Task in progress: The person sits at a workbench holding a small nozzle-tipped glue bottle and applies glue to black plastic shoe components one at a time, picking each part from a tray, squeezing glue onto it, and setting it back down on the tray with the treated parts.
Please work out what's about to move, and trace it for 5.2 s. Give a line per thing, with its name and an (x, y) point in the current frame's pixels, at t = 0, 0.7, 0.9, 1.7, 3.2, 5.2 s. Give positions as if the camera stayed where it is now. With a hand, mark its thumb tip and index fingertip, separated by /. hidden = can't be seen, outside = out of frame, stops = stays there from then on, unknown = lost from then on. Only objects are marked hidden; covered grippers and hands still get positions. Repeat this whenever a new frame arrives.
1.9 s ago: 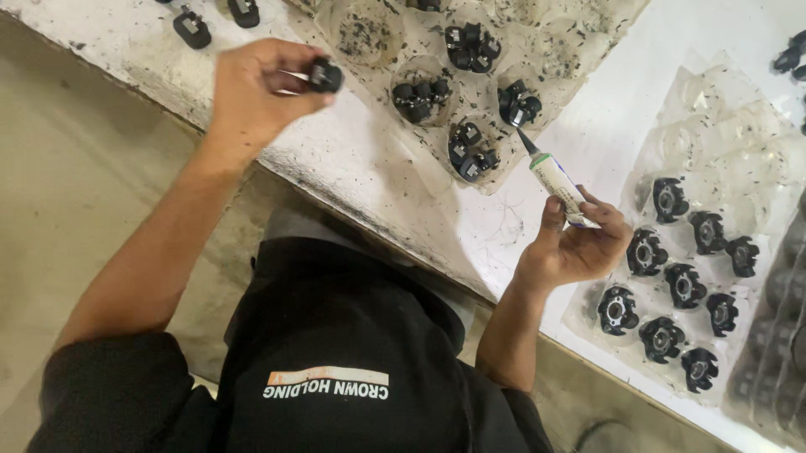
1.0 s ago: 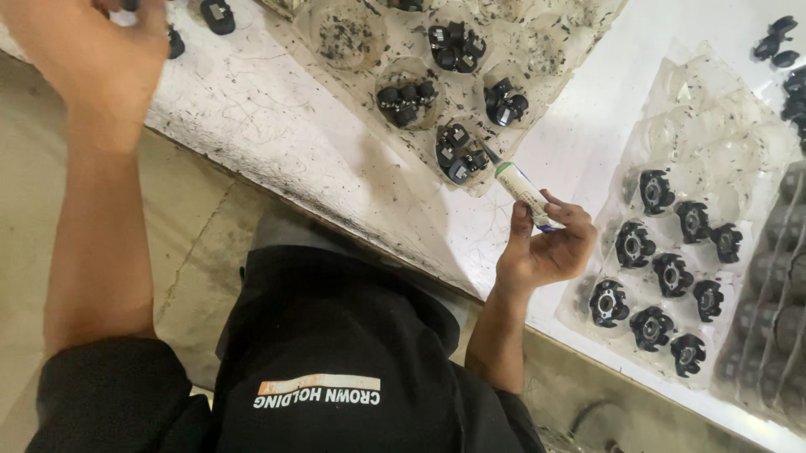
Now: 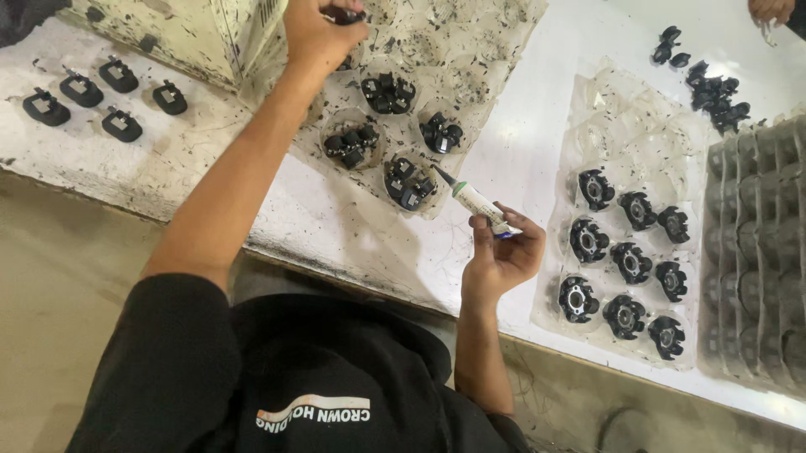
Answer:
white glue tube with nozzle: (479, 205) (464, 186) (461, 192) (454, 200) (454, 213) (467, 231)
black plastic component: (343, 14) (399, 132) (403, 137) (401, 150) (408, 180) (82, 145)
left hand: (372, 28)/(362, 2) (406, 152)/(409, 114) (408, 158)/(412, 118) (404, 170)/(411, 135) (391, 185)/(405, 171) unknown
right hand: (481, 219)/(510, 219) (460, 199)/(492, 210) (457, 200)/(484, 216) (455, 210)/(478, 228) (452, 220)/(478, 242) (463, 239)/(493, 252)

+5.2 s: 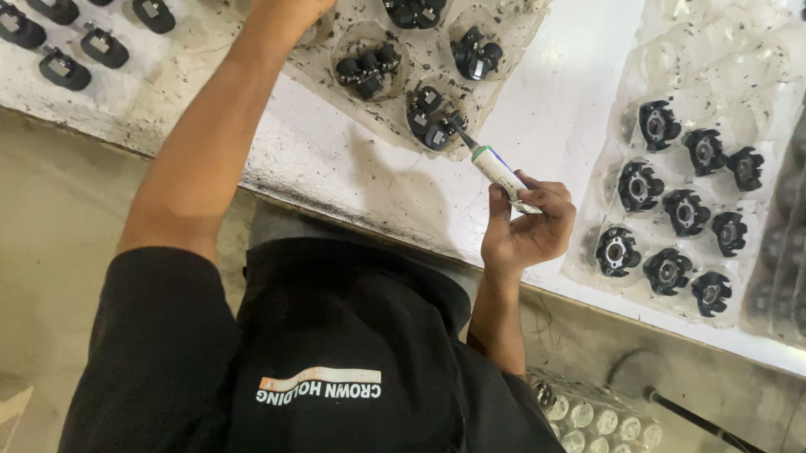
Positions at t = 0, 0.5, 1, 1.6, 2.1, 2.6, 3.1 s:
white glue tube with nozzle: (500, 175) (497, 170) (526, 125) (512, 128) (500, 129) stops
black plastic component: hidden hidden outside (456, 57) (450, 58) (448, 63) (449, 70)
right hand: (495, 184)/(528, 200) (494, 181)/(527, 194) (522, 146)/(560, 151) (505, 142)/(543, 163) (494, 140)/(521, 160) stops

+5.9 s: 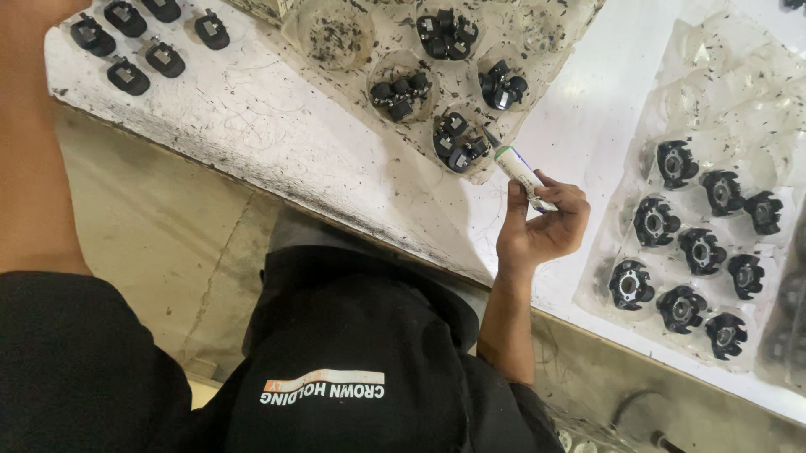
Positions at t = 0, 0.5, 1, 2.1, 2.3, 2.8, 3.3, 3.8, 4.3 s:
white glue tube with nozzle: (520, 174) (529, 180) (516, 173) (561, 148) (564, 149) (544, 151) (542, 156) (540, 156) (544, 161)
black plastic component: hidden hidden hidden (509, 54) (507, 70) (501, 82) (496, 90) (497, 91) (497, 119)
right hand: (514, 181)/(546, 199) (523, 187)/(553, 202) (512, 180)/(538, 190) (549, 162)/(590, 179) (552, 161)/(593, 181) (538, 160)/(563, 184) (536, 164)/(564, 191) (534, 164)/(562, 190) (538, 170)/(566, 199)

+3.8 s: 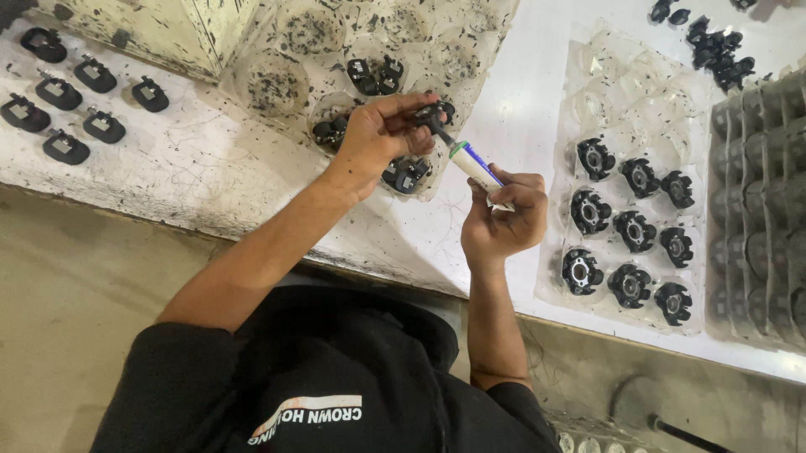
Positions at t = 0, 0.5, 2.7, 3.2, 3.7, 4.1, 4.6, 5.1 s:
white glue tube with nozzle: (476, 167) (480, 172) (494, 175) (467, 170) (466, 171) (478, 170) (501, 162) (494, 179)
black plastic component: (428, 117) (433, 140) hidden (18, 70) stops
black plastic component: hidden hidden hidden hidden hidden outside (428, 106) (438, 119)
left hand: (429, 137)/(435, 102) (427, 147)/(439, 129) unknown
right hand: (473, 176)/(500, 194) (477, 181)/(505, 202) (492, 182)/(518, 195) (467, 180)/(489, 184) (463, 179)/(484, 182) (477, 176)/(500, 179) (498, 176)/(532, 181) (488, 186)/(519, 209)

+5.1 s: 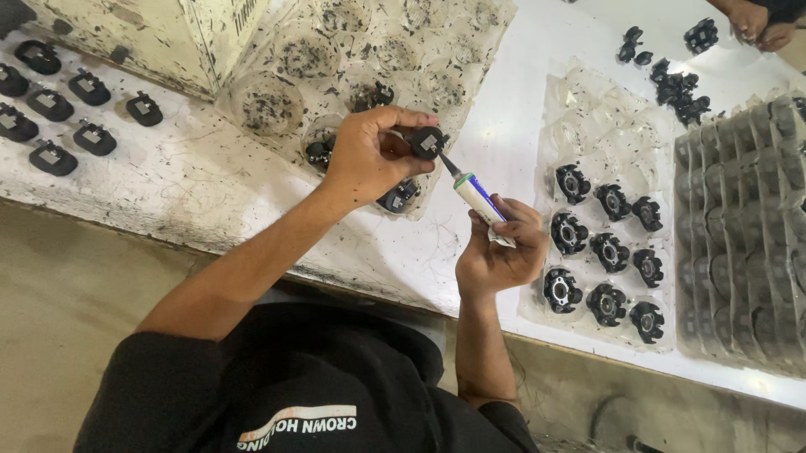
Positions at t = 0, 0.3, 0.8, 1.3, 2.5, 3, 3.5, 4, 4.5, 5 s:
white glue tube with nozzle: (480, 200) (473, 203) (474, 205) (477, 198) (464, 206) (486, 210) (470, 213) (478, 209) (477, 215) (482, 215)
black plastic component: (427, 142) (426, 146) (424, 149) (421, 150) (406, 171) (132, 125) hidden hidden hidden hidden
left hand: (429, 165)/(433, 126) (426, 168)/(435, 130) (427, 171)/(435, 134) (426, 172)/(431, 134) (400, 177)/(415, 162) (141, 139)/(110, 116) unknown
right hand: (474, 206)/(503, 229) (467, 207)/(497, 230) (469, 209)/(498, 233) (472, 205)/(501, 226) (460, 215)/(492, 233) (483, 216)/(516, 230) (464, 219)/(497, 233) (473, 216)/(502, 227) (471, 222)/(501, 233) (481, 223)/(509, 231)

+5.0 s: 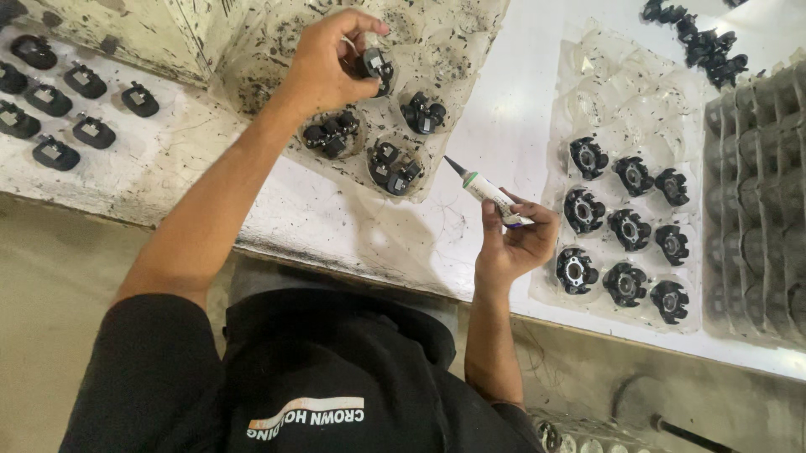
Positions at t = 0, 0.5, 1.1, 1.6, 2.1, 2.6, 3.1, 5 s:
white glue tube with nozzle: (490, 195) (464, 137) (457, 152) (454, 158) (451, 160) (461, 162) (457, 167) (476, 196)
black plastic component: (370, 62) (386, 79) (405, 104) (404, 110) (400, 111) (411, 134) (407, 138) hidden
left hand: (375, 87)/(377, 42) (397, 98)/(392, 62) (405, 126)/(411, 86) (405, 131)/(411, 91) (401, 131)/(406, 93) (404, 144)/(414, 125) (397, 144)/(412, 129) unknown
right hand: (489, 203)/(519, 210) (462, 151)/(493, 153) (453, 158)/(481, 175) (451, 163)/(476, 180) (449, 167)/(474, 184) (458, 170)/(487, 187) (455, 174)/(482, 190) (474, 203)/(506, 212)

